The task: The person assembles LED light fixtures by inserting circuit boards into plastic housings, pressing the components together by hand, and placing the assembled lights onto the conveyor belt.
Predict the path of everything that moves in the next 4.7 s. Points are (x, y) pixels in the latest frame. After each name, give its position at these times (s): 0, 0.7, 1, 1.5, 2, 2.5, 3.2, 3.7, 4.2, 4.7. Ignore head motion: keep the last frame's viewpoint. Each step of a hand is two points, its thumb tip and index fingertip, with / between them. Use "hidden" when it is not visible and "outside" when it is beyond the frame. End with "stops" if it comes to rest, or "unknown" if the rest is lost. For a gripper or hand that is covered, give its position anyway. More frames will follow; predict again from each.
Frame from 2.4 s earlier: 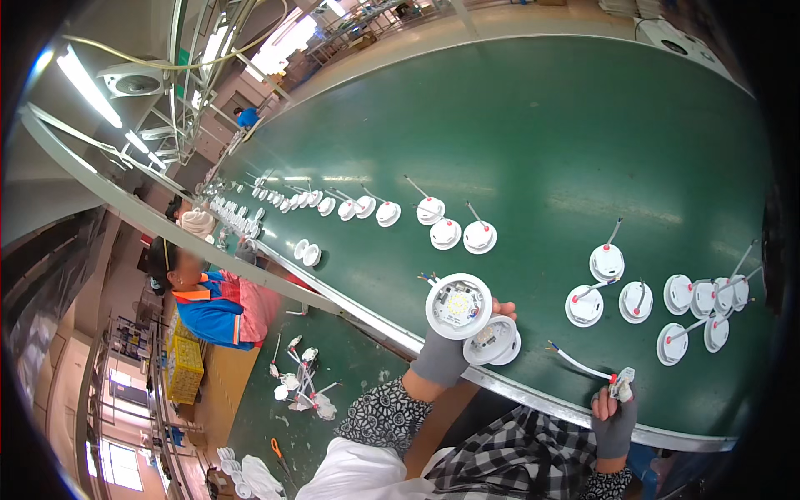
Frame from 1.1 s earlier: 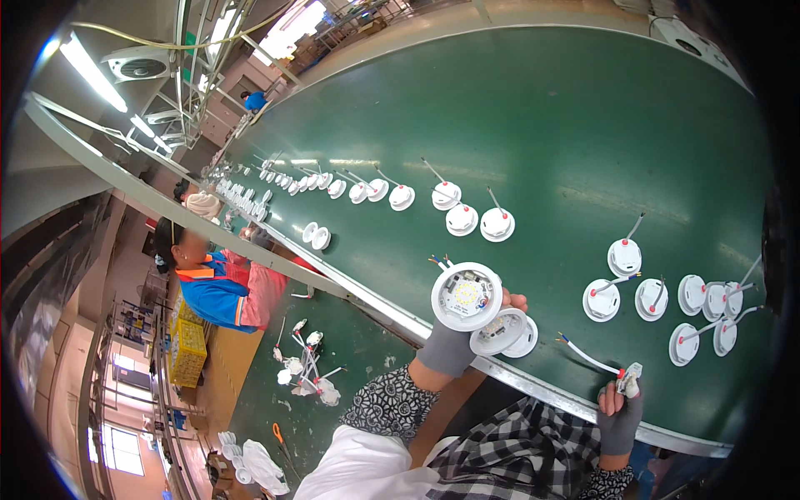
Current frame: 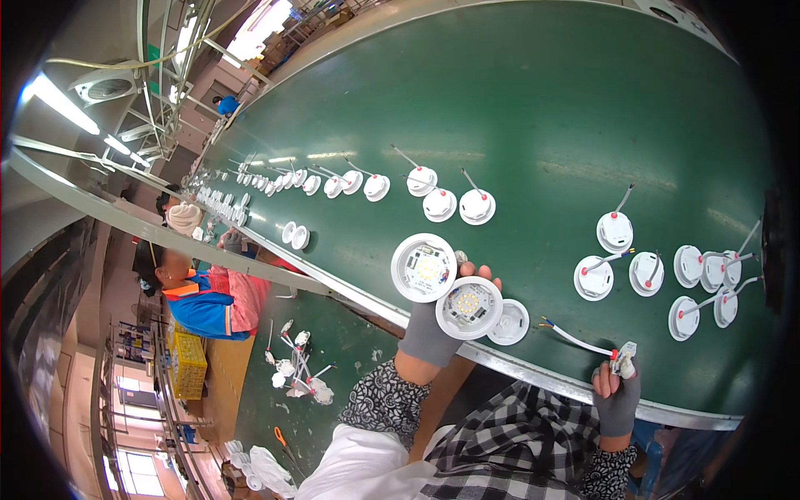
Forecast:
white round LED light with wire: (424, 267) (425, 268) (437, 275) (442, 283) (503, 228) (546, 214) stops
white round LED light with wire: (469, 307) (469, 308) (477, 315) (477, 319) (521, 244) (583, 222) stops
white round LED light with wire: (476, 206) (476, 206) (476, 206) (476, 206) (476, 206) (476, 206) (463, 202) (480, 280) (477, 282) (472, 280)
white round LED light with wire: (439, 205) (439, 205) (439, 205) (439, 205) (439, 205) (439, 205) (444, 182) (442, 239) (436, 242) (429, 241)
LED circuit board with wire: (624, 359) (622, 357) (621, 357) (619, 357) (611, 354) (608, 360) (604, 358) (603, 356) stops
left hand: (440, 269)/(458, 262) (438, 266)/(459, 264) (445, 270)/(467, 267) (449, 277)/(472, 270) (511, 219)/(522, 221) (507, 223)/(481, 192) (460, 176)/(472, 172) (421, 220)/(452, 210) (424, 224)/(447, 212) (412, 219)/(442, 210)
right hand: (630, 361)/(621, 363) (627, 360)/(619, 362) (626, 362)/(618, 360) (623, 357)/(616, 358) (619, 356)/(611, 358) (616, 359)/(607, 368) (611, 358)/(602, 370) (607, 358)/(600, 364) stops

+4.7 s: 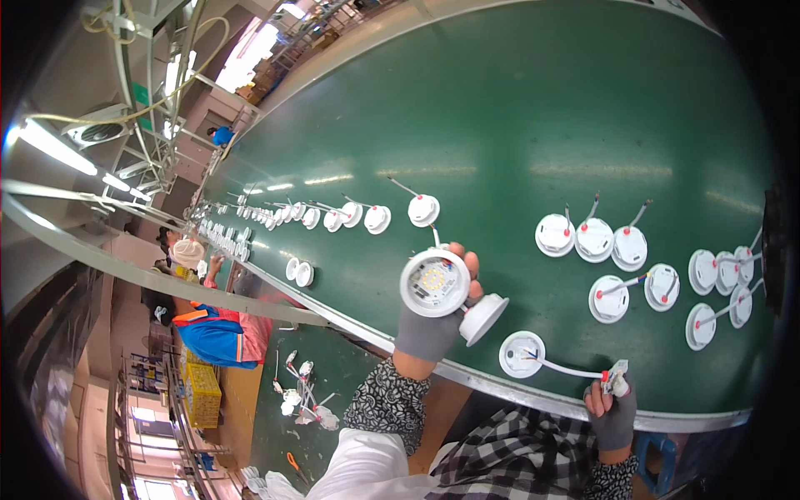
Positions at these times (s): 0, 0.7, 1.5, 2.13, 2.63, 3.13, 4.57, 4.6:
white round LED light with wire: (482, 319) (444, 300) (414, 293) (400, 302) (402, 305) (400, 305) (489, 198) (495, 201)
white round LED light with wire: (435, 282) (381, 273) (358, 277) (349, 288) (350, 288) (349, 287) (476, 192) (480, 195)
LED circuit board with wire: (615, 376) (608, 379) (602, 379) (600, 378) (599, 378) (595, 379) (588, 369) (590, 370)
left hand: (415, 261)/(446, 249) (367, 260)/(376, 238) (356, 252)/(356, 233) (339, 269)/(345, 247) (335, 275)/(342, 250) (339, 268)/(341, 248) (470, 173)/(477, 168) (484, 179)/(487, 173)
right hand: (622, 377)/(614, 387) (611, 381)/(605, 389) (605, 380)/(599, 388) (604, 376)/(598, 387) (605, 377)/(597, 385) (598, 376)/(593, 385) (593, 376)/(585, 380) (593, 375)/(585, 378)

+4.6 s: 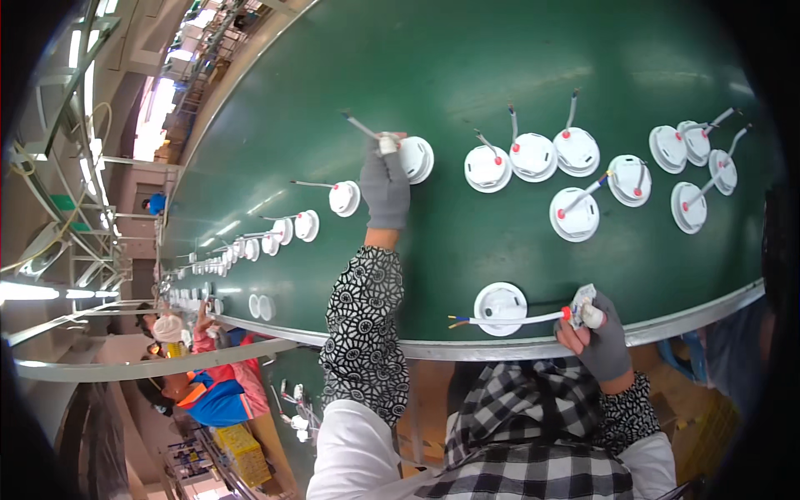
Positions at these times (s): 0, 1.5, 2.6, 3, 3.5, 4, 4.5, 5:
white round LED light with wire: (414, 160) (407, 187) stops
white round LED light with wire: (389, 160) (408, 119) stops
white round plastic housing: (500, 309) (489, 364) (439, 347) (458, 360) (457, 365) (465, 367) (461, 373) (464, 375)
LED circuit board with wire: (582, 305) (581, 380) (492, 378) (459, 377) (459, 381) stops
left hand: (389, 142)/(393, 134) (514, 388)/(478, 332) (450, 354)/(419, 333) (473, 374)/(436, 338) (475, 382)/(435, 336) (449, 380)/(452, 350) (443, 380)/(444, 364) (442, 389)/(441, 372)
right hand: (588, 310)/(580, 315) (551, 401)/(570, 380) (495, 395)/(504, 379) (465, 392)/(465, 373) (458, 395)/(466, 327) (467, 405)/(472, 334) (460, 409)/(473, 342) (474, 415)/(487, 339)

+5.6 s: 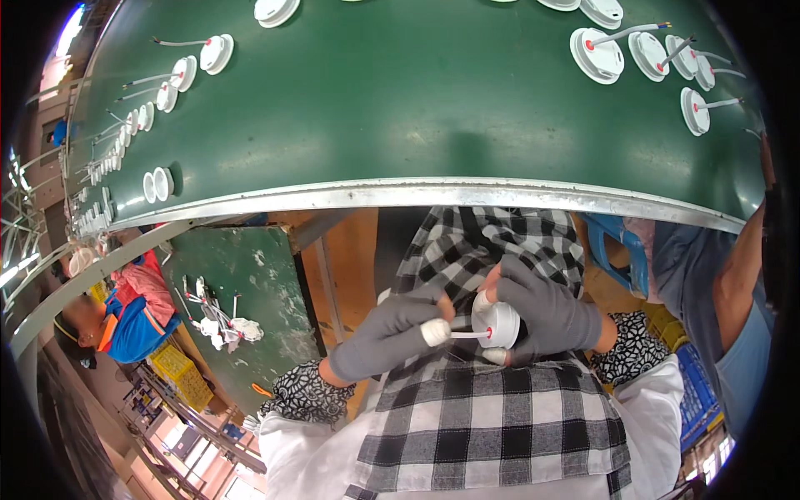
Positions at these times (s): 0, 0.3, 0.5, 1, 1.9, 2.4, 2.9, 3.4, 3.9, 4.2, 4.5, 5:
white round plastic housing: (498, 325) (496, 345) (498, 344) (502, 308) (478, 304) (469, 292) (459, 281) (462, 299) (467, 288) (466, 291) (469, 292) (471, 284)
LED circuit board with wire: hidden hidden hidden hidden (468, 306) (462, 296) (454, 284) (452, 302) (457, 291) (455, 293) (459, 295) (460, 286)
left hand: (452, 336)/(442, 346) (457, 318)/(441, 364) (456, 312)/(439, 358) (465, 314)/(442, 266) (490, 361)/(469, 256) (452, 292)/(456, 253) (450, 284)/(450, 247) (468, 355)/(459, 266) (477, 340)/(450, 252) (475, 341)/(458, 252) (483, 332)/(459, 250) (488, 332)/(467, 243)
right hand: (497, 356)/(484, 301) (495, 372)/(486, 327) (493, 371)/(488, 330) (488, 348)/(486, 296) (506, 337)/(509, 311) (496, 302)/(489, 271) (480, 274)/(471, 248) (464, 292)/(451, 277) (481, 294)/(460, 260) (475, 290)/(464, 270) (472, 287)/(464, 272) (467, 285)/(459, 259)

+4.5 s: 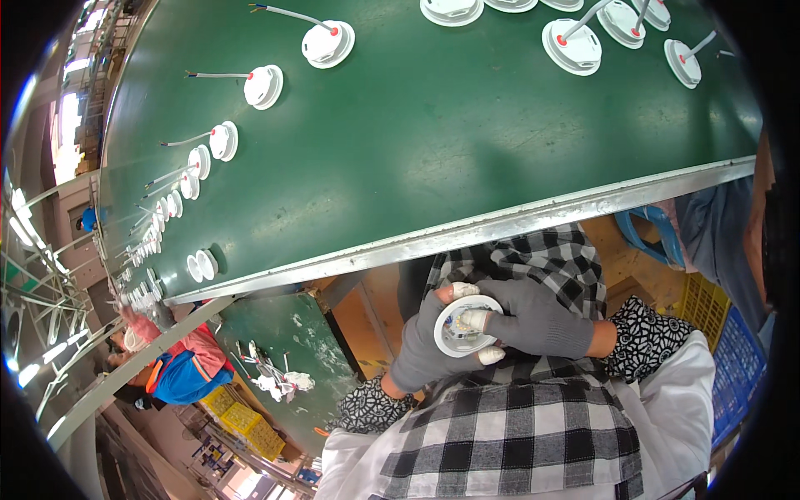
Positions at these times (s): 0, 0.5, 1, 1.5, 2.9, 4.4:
white round plastic housing: (468, 326) (465, 319) (461, 314) (464, 269) (374, 50) (374, 50)
LED circuit board with wire: (466, 327) (463, 321) (460, 316) (471, 278) hidden hidden
white round LED light with wire: (561, 2) (561, 2) (561, 2) (561, 2) hidden (713, 95)
white round LED light with wire: (620, 22) (620, 22) (620, 22) (620, 22) (694, 136) (633, 194)
left hand: (497, 357)/(460, 286) (499, 357)/(463, 279) (500, 347)/(452, 275) (519, 325)/(483, 237) (629, 68)/(609, 30) (648, 141)/(615, 90)
right hand: (474, 319)/(469, 305) (465, 320)/(460, 295) (468, 307)/(454, 285) (490, 280)/(466, 259) (668, 1)/(652, 0) (637, 105)/(607, 78)

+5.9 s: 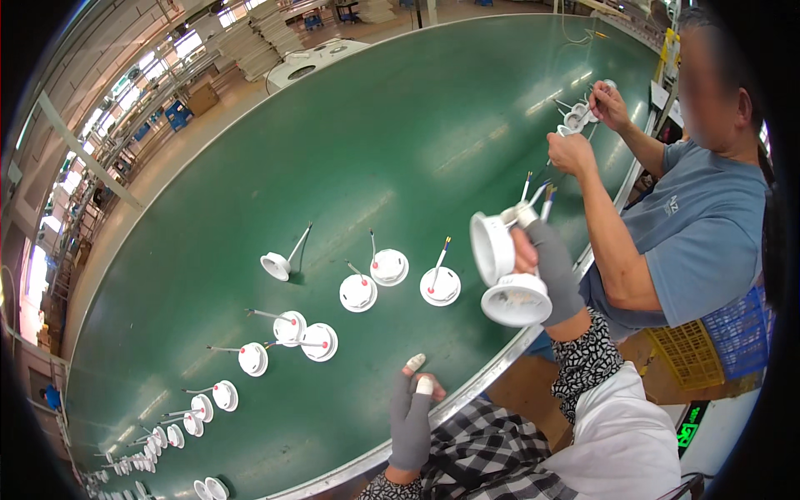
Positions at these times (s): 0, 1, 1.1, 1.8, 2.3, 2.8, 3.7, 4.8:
white round LED light with wire: (491, 247) (439, 325) (438, 325) (456, 286) (426, 203) (370, 205) stops
white round LED light with wire: (516, 301) (482, 347) (481, 347) (498, 318) (480, 271) (462, 228) stops
white round LED light with wire: (440, 286) (440, 286) (440, 286) (440, 286) (440, 286) (430, 292) (427, 369) (438, 293)
left hand: (424, 381)/(423, 361) (440, 397)/(443, 377) (438, 399)/(445, 375) (433, 403)/(443, 386) (430, 401)/(437, 384) (420, 407)/(424, 388) (400, 398)/(395, 368) (383, 400)/(380, 377)
right hand: (525, 207)/(536, 256) (471, 295)/(449, 299) (468, 295)/(446, 299) (503, 247)/(475, 246) (437, 217)/(434, 195) (444, 259)/(444, 273) (410, 362)/(402, 361) (451, 270)/(446, 268)

